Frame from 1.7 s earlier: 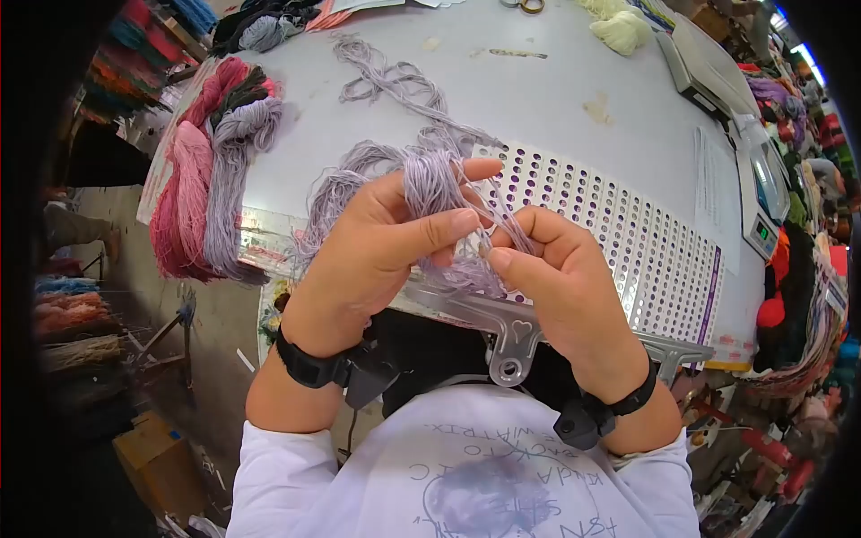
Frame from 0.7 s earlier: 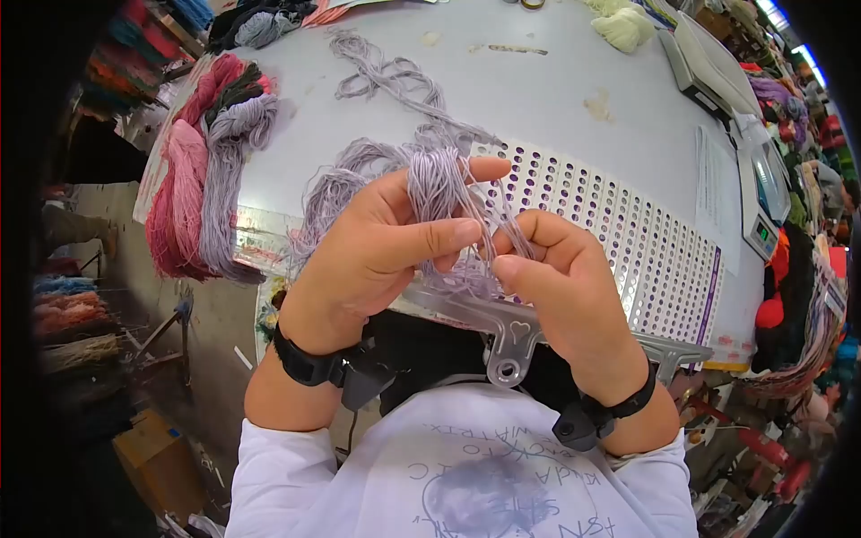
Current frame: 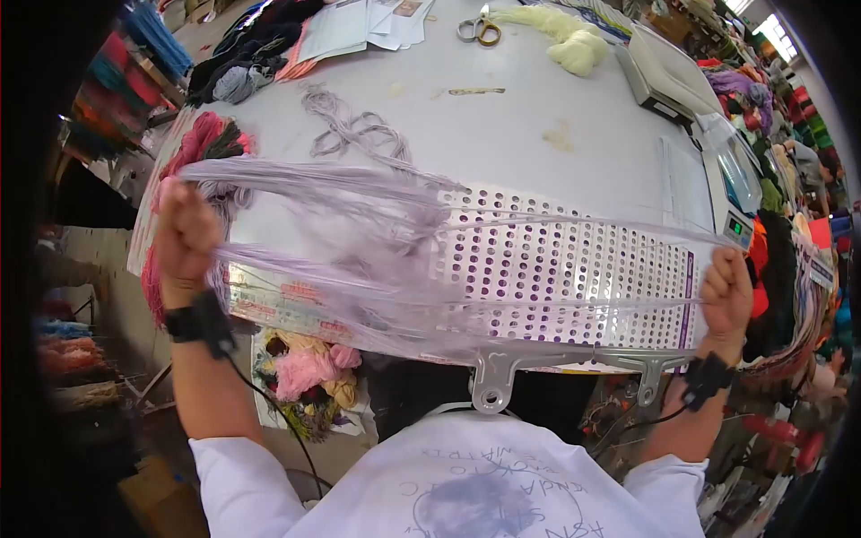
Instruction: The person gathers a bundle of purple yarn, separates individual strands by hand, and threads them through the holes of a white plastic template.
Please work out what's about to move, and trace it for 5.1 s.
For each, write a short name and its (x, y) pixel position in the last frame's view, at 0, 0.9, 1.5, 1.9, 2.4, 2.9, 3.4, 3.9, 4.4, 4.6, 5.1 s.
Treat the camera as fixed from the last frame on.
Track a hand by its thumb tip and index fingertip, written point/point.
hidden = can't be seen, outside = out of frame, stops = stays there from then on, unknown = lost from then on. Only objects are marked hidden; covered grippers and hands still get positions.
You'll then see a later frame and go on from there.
lavender yarn bundle: (316, 222) (312, 169) (357, 196) (348, 181) (356, 174) (362, 172) (370, 172) (318, 155) (460, 202) (459, 207) (464, 214)
thin bunch of lavender strands: (632, 229) (670, 260) (596, 233) (583, 227) (582, 228) (514, 196) (500, 190) (411, 154) hidden hidden hidden
left hand: (175, 186)/(176, 206) (405, 152)/(420, 148) (486, 189)/(485, 191) (447, 160)/(444, 167) (423, 133)/(438, 135) (464, 165)/(463, 142) (474, 181)/(474, 163) (295, 46)/(293, 42) (466, 182)/(512, 183) (466, 202)/(502, 194) (485, 215)/(505, 204)
right hand: (736, 251)/(728, 253) (634, 225)/(620, 223) (498, 194)/(498, 198) (511, 210)/(505, 200) (510, 200)/(511, 195) (507, 205)/(508, 166) (510, 211)/(505, 187) (505, 207)/(504, 195) (505, 230)/(496, 231) (511, 244)/(498, 244) (525, 260)/(508, 250)

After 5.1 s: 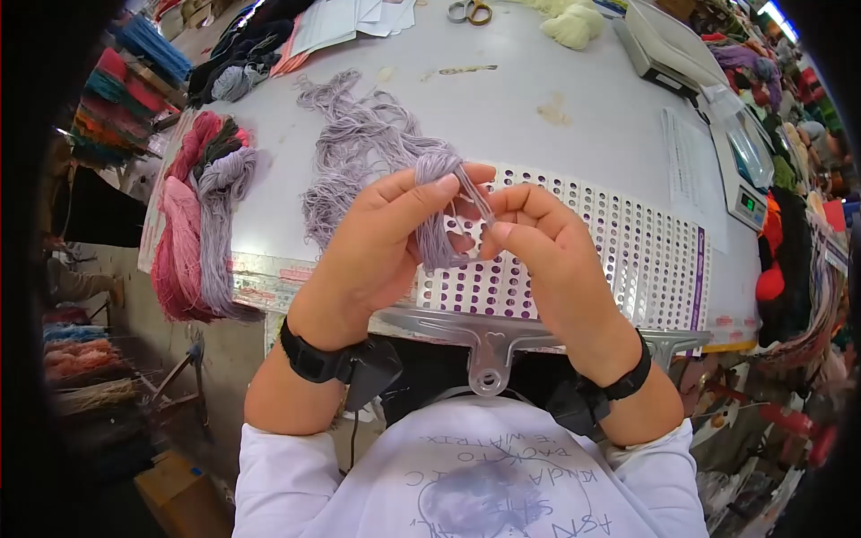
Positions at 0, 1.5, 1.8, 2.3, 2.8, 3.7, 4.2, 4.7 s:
lavender yarn bundle: (430, 182) (400, 198) (405, 197) (330, 208) (243, 211) (341, 180) (327, 174) (342, 171)
thin bunch of lavender strands: hidden hidden hidden (627, 192) (767, 333) (608, 205) (589, 202) (510, 164)
left hand: (450, 180)/(478, 170) (424, 226)/(449, 178) (429, 222)/(454, 181) (219, 167)/(214, 175) (121, 171)/(126, 160) (490, 167)/(491, 169) (411, 112)/(420, 116) (445, 114)/(463, 114)
right hand: (497, 225)/(480, 216) (469, 241)/(466, 234) (448, 256)/(446, 255) (746, 229)/(734, 226) (825, 315)/(822, 305) (506, 171)/(503, 172) (519, 188)/(515, 175) (522, 175)/(526, 161)

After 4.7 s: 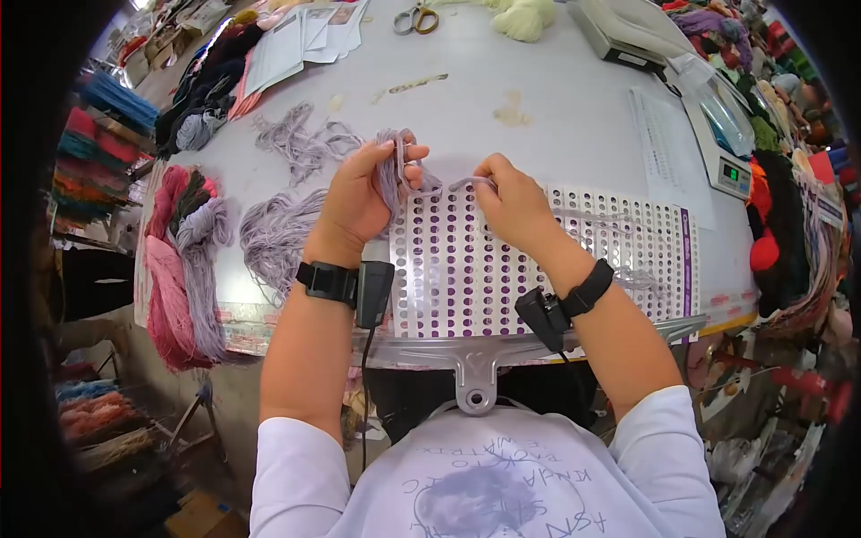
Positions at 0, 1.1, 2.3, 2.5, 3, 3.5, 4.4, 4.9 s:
lavender yarn bundle: (296, 222) (316, 151) (298, 219) (304, 211) (304, 211) (291, 209) (285, 210) (385, 190)
thin bunch of lavender strands: (464, 183) (460, 190) (460, 179) (471, 193) (469, 194) (458, 190) (358, 167) hidden
left hand: (387, 145)/(407, 141) (341, 155)/(340, 131) (432, 166)/(431, 170) (459, 173)/(438, 173) (419, 141)/(425, 139) (347, 160)/(336, 150) (216, 130)/(215, 140) (389, 151)/(427, 142)
right hand: (480, 191)/(484, 174) (486, 202)/(479, 158) (482, 204)/(476, 166) (485, 209)/(479, 166) (488, 210)/(482, 164) (486, 202)/(481, 160) (478, 200)/(471, 173) (450, 206)/(447, 191)

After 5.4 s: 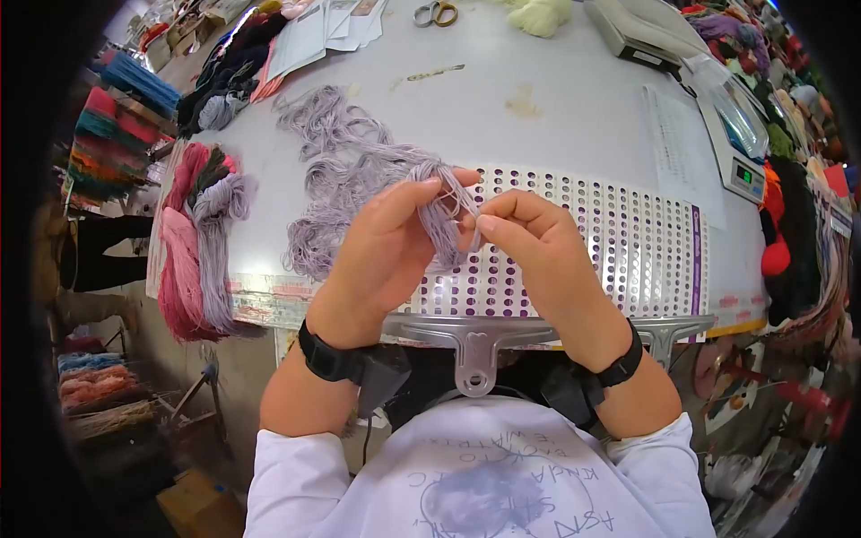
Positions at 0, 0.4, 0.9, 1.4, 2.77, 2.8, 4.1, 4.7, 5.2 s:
lavender yarn bundle: (430, 188) (433, 196) (424, 202) (421, 205) (403, 227) (403, 226) (399, 207) (395, 211) (297, 225)
left hand: (429, 182)/(472, 176) (464, 214)/(475, 170) (445, 219)/(474, 183) (426, 207)/(471, 193) (408, 216)/(449, 203) (409, 216)/(449, 202) (424, 242)/(447, 176) (409, 242)/(437, 177) (170, 195)/(168, 201)
right hand: (483, 224)/(473, 228) (493, 242)/(483, 250) (490, 257)/(475, 265) (461, 258)/(452, 234) (435, 250)/(434, 252) (436, 249)/(436, 250) (458, 242)/(452, 245) (453, 256)/(452, 251) (759, 230)/(755, 240)

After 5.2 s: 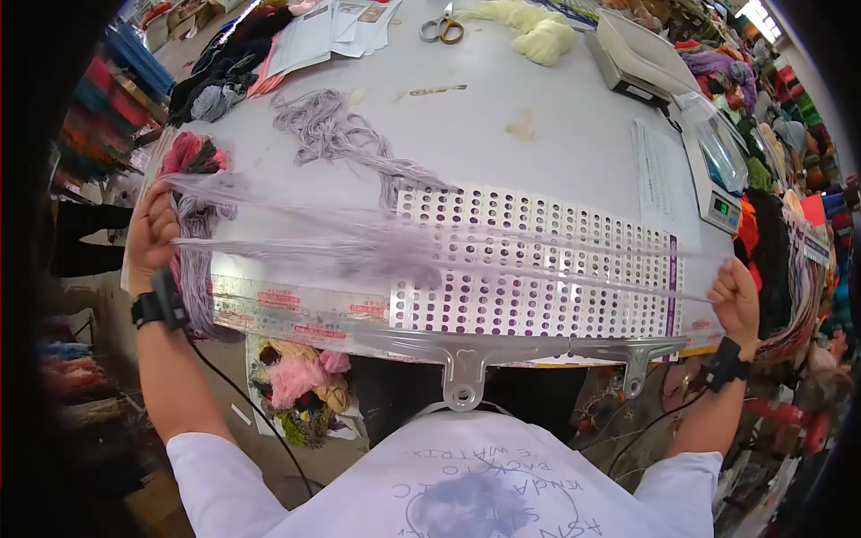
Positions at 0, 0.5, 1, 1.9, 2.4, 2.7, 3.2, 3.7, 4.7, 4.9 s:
lavender yarn bundle: (289, 231) (201, 227) (323, 189) (319, 173) (352, 183) (357, 186) (296, 151) (481, 222) (458, 227) (450, 223)
thin bunch of lavender strands: (619, 269) (738, 331) (606, 204) (577, 198) (580, 194) (500, 183) (385, 146) hidden hidden hidden
left hand: (160, 184)/(159, 190) (121, 183)/(119, 187) (467, 185)/(469, 181) (373, 121)/(381, 128) (465, 163)/(473, 151) (477, 184)/(469, 183) (271, 57)/(270, 59) (486, 187)/(530, 196) (498, 250)/(511, 219) (494, 240)/(500, 210)
right hand: (734, 260)/(730, 269) (793, 321)/(791, 323) (498, 189)/(495, 195) (498, 207)/(493, 191) (505, 170)/(507, 161) (506, 195)/(502, 182) (504, 201)/(503, 189) (500, 228)/(487, 230) (513, 276)/(496, 277) (501, 274)/(493, 273)

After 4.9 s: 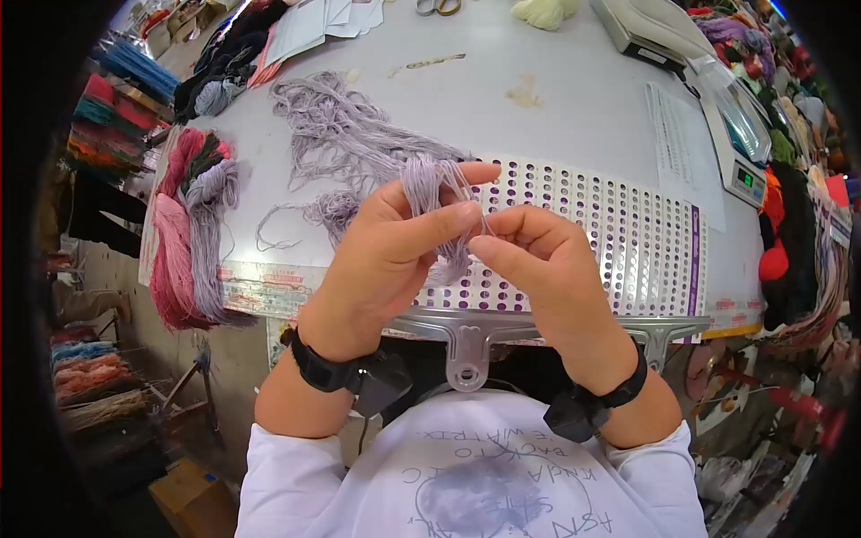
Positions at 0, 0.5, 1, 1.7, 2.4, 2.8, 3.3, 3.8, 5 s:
lavender yarn bundle: (424, 188) (412, 192) (426, 201) (399, 201) (396, 208) (394, 197) (300, 211) (276, 236) (331, 161)
thin bunch of lavender strands: hidden hidden hidden hidden hidden hidden (648, 231) (733, 268) (611, 186)
left hand: (469, 203)/(482, 172) (427, 180)/(468, 176) (428, 183)/(479, 178) (431, 223)/(456, 180) (422, 231)/(453, 184) (405, 235)/(457, 179) (157, 183)/(153, 196) (230, 104)/(237, 100) (406, 104)/(413, 110)
right hand: (483, 242)/(476, 241) (493, 230)/(484, 224) (460, 238)/(455, 238) (461, 245)/(457, 245) (460, 260)/(457, 251) (474, 244)/(471, 243) (772, 253)/(769, 259) (776, 206)/(764, 194) (526, 177)/(525, 170)

